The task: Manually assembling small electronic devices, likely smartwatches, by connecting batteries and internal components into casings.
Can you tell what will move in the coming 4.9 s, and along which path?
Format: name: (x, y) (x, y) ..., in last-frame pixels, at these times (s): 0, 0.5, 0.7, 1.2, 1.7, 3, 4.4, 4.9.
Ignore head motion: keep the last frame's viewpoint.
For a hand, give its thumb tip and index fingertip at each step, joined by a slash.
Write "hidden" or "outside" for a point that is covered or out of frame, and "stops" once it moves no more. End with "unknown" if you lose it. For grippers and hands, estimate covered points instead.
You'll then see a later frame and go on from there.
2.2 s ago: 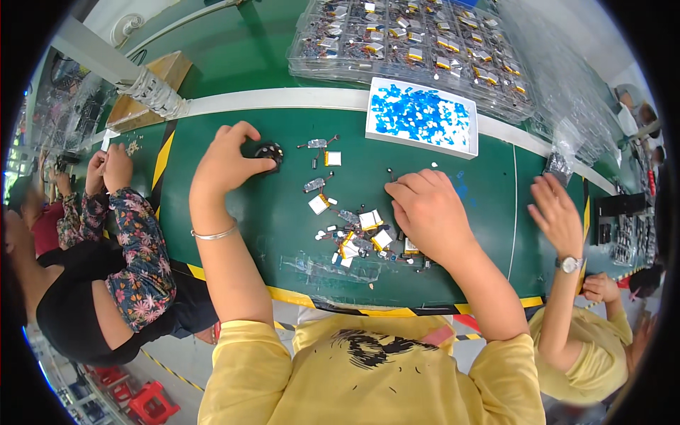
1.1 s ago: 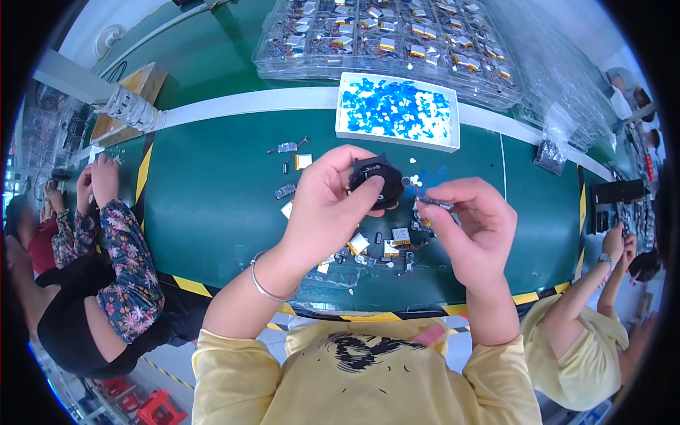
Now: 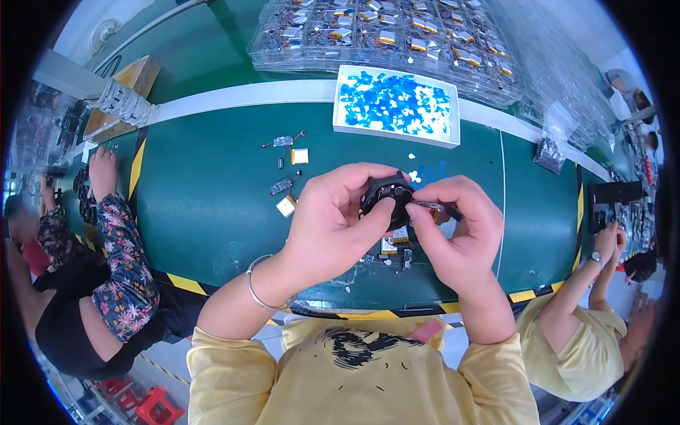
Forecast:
black round watch casing: (387, 202) (392, 209) (388, 204) (393, 207) (390, 203) (384, 197) (376, 213) (368, 206)
circuit board with wired battery: (431, 208) (433, 228) (433, 213) (436, 221) (423, 219) (418, 195) (380, 175) (392, 196)
left hand: (388, 205)/(401, 172) (392, 212)/(408, 181) (389, 208)/(403, 177) (392, 207)/(405, 177) (389, 213)/(404, 182) (381, 190)/(398, 173) (392, 195)/(400, 184) (387, 205)/(389, 193)
right hand: (414, 209)/(420, 198) (414, 224)/(422, 217) (421, 209)/(428, 204) (425, 209)/(431, 209) (413, 209)/(417, 205) (412, 201)/(413, 182) (405, 210)/(414, 205) (431, 180)/(433, 178)

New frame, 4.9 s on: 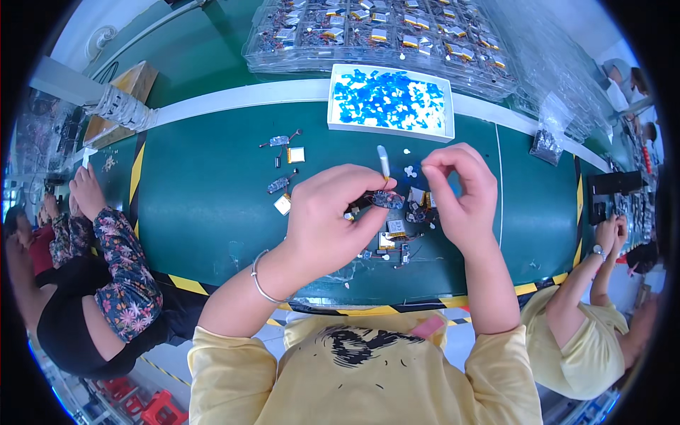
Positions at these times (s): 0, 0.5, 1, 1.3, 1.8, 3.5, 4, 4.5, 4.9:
black round watch casing: (363, 202) (356, 195) (374, 201) (378, 201) (381, 202) (538, 200) stops
circuit board with wired battery: (387, 191) (380, 181) (387, 163) (404, 175) (407, 173) (550, 196) stops
circuit board with wired battery: hidden hidden hidden hidden hidden hidden hidden (336, 211) (374, 218)
left hand: (382, 200)/(383, 187) (385, 196)/(382, 186) (377, 190)/(393, 168) (382, 201)/(398, 174) (384, 209)/(400, 172) (279, 188)/(276, 176) (289, 185)/(290, 169) (315, 220)/(319, 211) (373, 209)/(372, 209)
right hand: (426, 174)/(427, 172) (409, 190)/(411, 181) (415, 190)/(419, 180) (404, 200)/(407, 191) (401, 196)/(401, 188) (448, 186)/(461, 188) (405, 210)/(407, 202) (372, 264)/(356, 253) (385, 227)/(382, 204)

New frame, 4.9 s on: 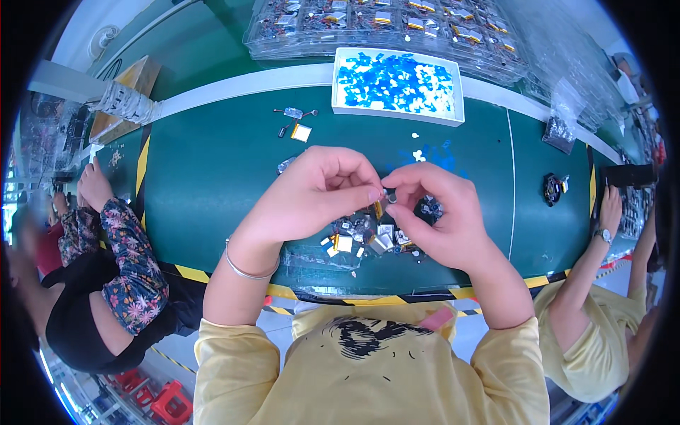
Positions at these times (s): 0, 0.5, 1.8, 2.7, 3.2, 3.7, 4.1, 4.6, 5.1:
circuit board with wired battery: (380, 204) (394, 201) (392, 158) stops
circuit board with wired battery: hidden hidden hidden (365, 203) (372, 195) (382, 200) (370, 181) (362, 173) (362, 173)
left hand: (380, 194)/(379, 195) (393, 197)/(400, 192) (360, 156)/(355, 138) (362, 223)/(363, 219) (378, 204)/(375, 197) (377, 206)/(379, 197) (356, 169)/(362, 157) (337, 161)/(338, 146) (361, 213)/(354, 198)
right hand: (392, 213)/(389, 189) (405, 183)/(394, 171) (441, 159)/(436, 146) (369, 216)/(370, 193) (382, 192)/(380, 180) (395, 200)/(401, 193) (468, 126)/(463, 83) (391, 203)/(385, 192) (391, 221)/(387, 214)

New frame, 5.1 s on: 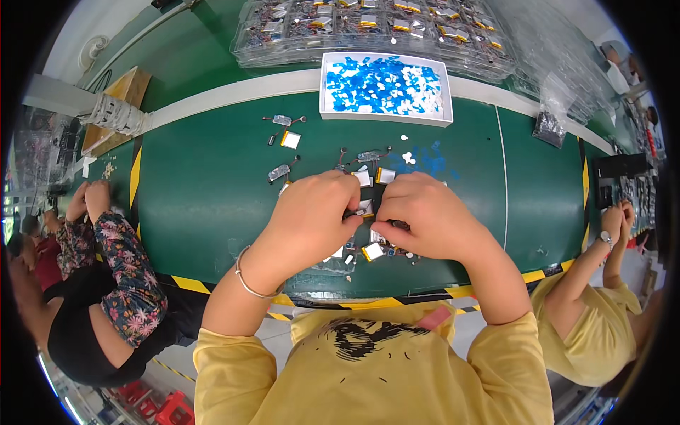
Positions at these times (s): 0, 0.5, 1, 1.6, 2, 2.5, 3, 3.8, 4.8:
circuit board with wired battery: (362, 210) (386, 183) (357, 179) (366, 189) (357, 197) (362, 194) (359, 200) (368, 189) (368, 196)
left hand: (354, 216)/(347, 202) (371, 171)/(383, 167) (354, 180)/(354, 164) (368, 201)/(364, 199) (365, 206)/(362, 202) (368, 208)/(367, 205) (365, 209)/(363, 210) (363, 204)/(364, 202) (366, 207)/(364, 203)
right hand: (385, 223)/(381, 216) (398, 208)/(399, 183) (383, 190)/(392, 188) (382, 188)/(383, 182) (369, 196)/(370, 190) (372, 196)/(376, 189) (372, 201)/(377, 195) (384, 196)/(385, 184) (384, 199)/(391, 195)

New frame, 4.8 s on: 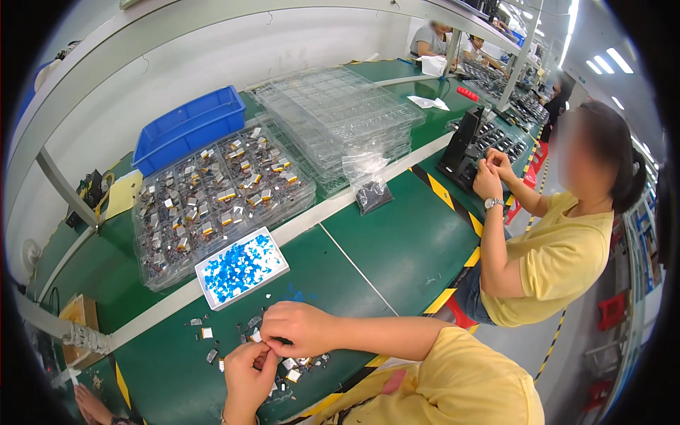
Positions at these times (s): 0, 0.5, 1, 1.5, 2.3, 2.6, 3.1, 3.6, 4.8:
circuit board with wired battery: (263, 346) (262, 348) (248, 333) (172, 351) (261, 367) (257, 361) (272, 353) stops
circuit board with wired battery: hidden hidden hidden hidden (312, 316) (310, 319) (297, 328) (277, 330) (255, 338)
left hand: (271, 352)/(268, 351) (270, 356)/(267, 354) (244, 336)/(241, 333) (159, 344)/(160, 340) (255, 369)/(253, 363) (250, 355)/(251, 350) (271, 348)/(266, 339) (279, 343)/(269, 321) (258, 343)/(260, 342)
right hand: (273, 343)/(273, 339) (272, 345)/(271, 340) (280, 250)/(278, 248) (269, 316)/(267, 310) (321, 313)/(311, 309) (321, 309)/(312, 304) (310, 337)/(314, 326) (282, 328)/(283, 322) (300, 350)/(296, 347)

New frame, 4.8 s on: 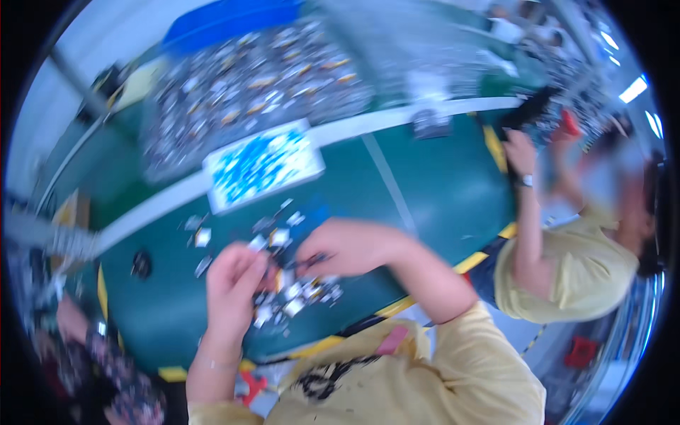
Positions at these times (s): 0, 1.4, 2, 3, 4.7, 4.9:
circuit board with wired battery: (260, 253) (282, 265) (279, 267) (299, 228) (285, 250) (284, 251)
black round watch casing: (141, 265) (141, 265) (141, 265) (155, 240) (247, 259) (248, 259)
left hand: (263, 260)/(265, 259) (276, 269)/(283, 261) (274, 261)/(281, 256) (174, 239)/(159, 234) (252, 253)/(261, 231) (251, 258)/(260, 229)
right hand: (310, 277)/(305, 272) (285, 242)/(277, 238) (308, 165)/(300, 155) (303, 227)/(300, 220) (281, 243)/(280, 236) (283, 242)/(280, 235)

